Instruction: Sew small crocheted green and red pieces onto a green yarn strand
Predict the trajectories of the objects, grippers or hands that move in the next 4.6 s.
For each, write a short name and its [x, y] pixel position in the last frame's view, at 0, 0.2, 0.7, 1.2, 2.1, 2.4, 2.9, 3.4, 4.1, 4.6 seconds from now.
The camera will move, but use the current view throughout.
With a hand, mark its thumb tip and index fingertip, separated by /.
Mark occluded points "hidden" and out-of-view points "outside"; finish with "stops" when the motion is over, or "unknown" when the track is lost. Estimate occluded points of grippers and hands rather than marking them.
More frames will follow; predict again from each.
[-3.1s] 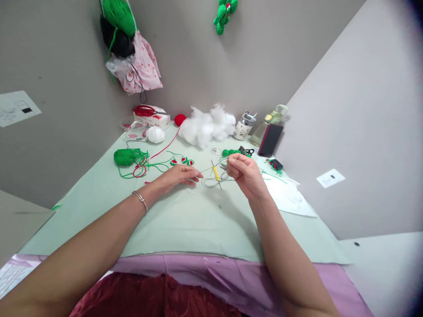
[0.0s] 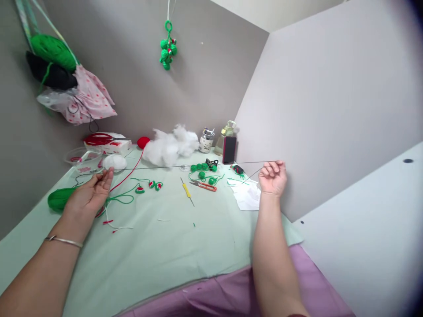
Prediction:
black thread with needle: [192, 166] [188, 183] [212, 203] [176, 202] stops
left hand: [98, 177]/[94, 173] [120, 171]/[120, 172] [169, 196]/[166, 208] [161, 186]/[167, 192] [168, 196]/[171, 193] [170, 198]/[173, 188] [166, 191]/[167, 193] [170, 194]/[173, 192] [170, 196]/[168, 200] [172, 198]/[175, 200]
right hand: [286, 161]/[278, 169] [258, 161]/[256, 166] [163, 208]/[158, 200] [171, 196]/[174, 203] [173, 194]/[176, 201] stops

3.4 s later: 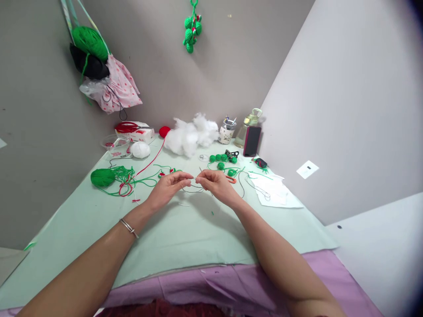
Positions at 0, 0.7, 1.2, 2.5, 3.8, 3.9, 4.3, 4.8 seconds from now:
left hand: [191, 180]/[193, 179] [191, 182]/[189, 186] [193, 184]/[195, 187] [190, 186]/[185, 188] [183, 178]/[181, 181] [184, 177]/[182, 182] [189, 180]/[189, 183] [191, 185]/[187, 189]
right hand: [197, 179]/[198, 185] [196, 178]/[199, 184] [196, 179]/[198, 186] [196, 183]/[194, 189] [200, 178]/[201, 184] [200, 178]/[201, 184] [190, 190]/[186, 194] [195, 182]/[193, 188]

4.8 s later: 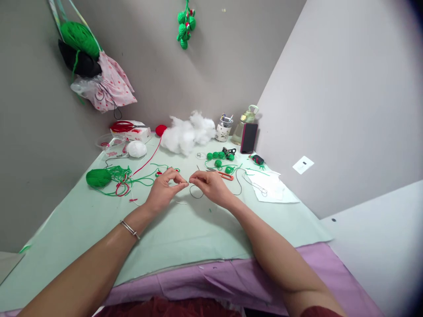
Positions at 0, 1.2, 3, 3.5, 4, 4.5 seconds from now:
black thread with needle: [195, 190] [193, 183] [149, 146] [168, 145] [165, 175] [194, 177]
left hand: [188, 183]/[184, 187] [174, 172]/[175, 175] unknown
right hand: [192, 180]/[190, 186] [194, 179]/[194, 185] [242, 157]/[243, 160] [265, 145]/[268, 153] [240, 152]/[241, 154] [220, 167]/[220, 166]

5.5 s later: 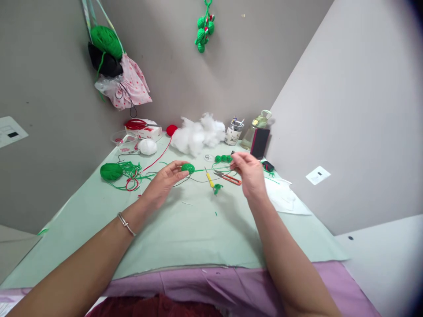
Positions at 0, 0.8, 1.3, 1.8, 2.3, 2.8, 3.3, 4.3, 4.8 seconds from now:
black thread with needle: [200, 181] [197, 174] [199, 179] [201, 183] [218, 209] [212, 182] [193, 183] [201, 204] [201, 204]
larger green crocheted ball: [188, 168] [167, 159] [186, 168] [183, 176] [200, 204] [165, 173] [138, 162] [185, 172] [189, 177]
small green crocheted ball with yarn tail: [217, 188] [230, 178] [208, 202] [209, 202] [211, 200] [181, 176] [148, 148] [155, 155] [155, 155]
left hand: [189, 172]/[189, 165] [164, 158]/[168, 158] [183, 166]/[185, 168] [184, 171]/[187, 171] [206, 209]/[210, 207] [180, 176]/[181, 176] [148, 150]/[144, 148] [185, 169]/[189, 171] [191, 176]/[193, 173]
right hand: [233, 156]/[234, 158] [230, 175]/[235, 177] [204, 185]/[202, 189] [214, 176]/[214, 182] [239, 193]/[237, 196] [290, 147]/[290, 151] [250, 151]/[252, 154] [194, 185]/[195, 191] [194, 184]/[195, 188]

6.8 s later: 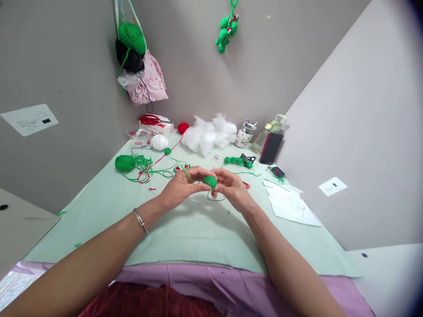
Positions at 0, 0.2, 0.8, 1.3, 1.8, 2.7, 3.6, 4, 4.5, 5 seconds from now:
black thread with needle: [212, 197] [212, 197] [209, 198] [207, 198] [216, 196] [221, 198] [219, 194] [218, 195] [212, 195] [210, 197]
left hand: [212, 186]/[215, 178] [213, 189]/[218, 180] [212, 192]/[217, 183] [209, 185]/[212, 179] [208, 178]/[207, 172] [209, 179]/[207, 173] [210, 182]/[210, 173] [211, 183]/[211, 177] stops
right hand: [214, 186]/[210, 176] [212, 186]/[210, 178] [211, 187]/[209, 183] [212, 185]/[209, 183] [210, 182]/[210, 184] [214, 187]/[210, 191] [215, 184]/[212, 183] [213, 186]/[213, 187] [209, 187]/[210, 188] [211, 187]/[207, 182]

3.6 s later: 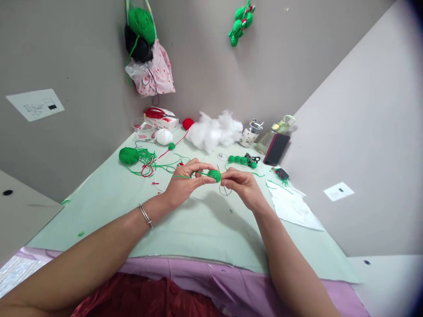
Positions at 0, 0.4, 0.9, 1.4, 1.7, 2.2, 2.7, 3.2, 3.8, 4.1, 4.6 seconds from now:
black thread with needle: [224, 192] [223, 194] [217, 193] [215, 195] [216, 194] [214, 191] [231, 175] [229, 161] [226, 162] [241, 155] [216, 173]
larger green crocheted ball: [214, 176] [215, 179] [215, 179] [213, 179] [212, 178] [213, 181] [213, 182] [188, 152] [201, 168] [191, 161] [194, 164]
left hand: [216, 179]/[216, 171] [217, 181]/[217, 175] [219, 184]/[219, 178] [217, 183]/[215, 178] [217, 184]/[216, 177] [217, 185]/[218, 184] [217, 183]/[216, 184] [189, 147]/[190, 155] [204, 168]/[204, 170] [194, 156]/[193, 162] [198, 158]/[198, 164]
right hand: [221, 182]/[218, 181] [219, 184]/[219, 185] [215, 185]/[216, 186] [216, 184]/[212, 179] [220, 181]/[216, 177] [220, 179]/[218, 180] [256, 158]/[256, 161] [282, 160]/[285, 167] [262, 158]/[255, 162] [314, 158]/[309, 162] [255, 175]/[258, 181]

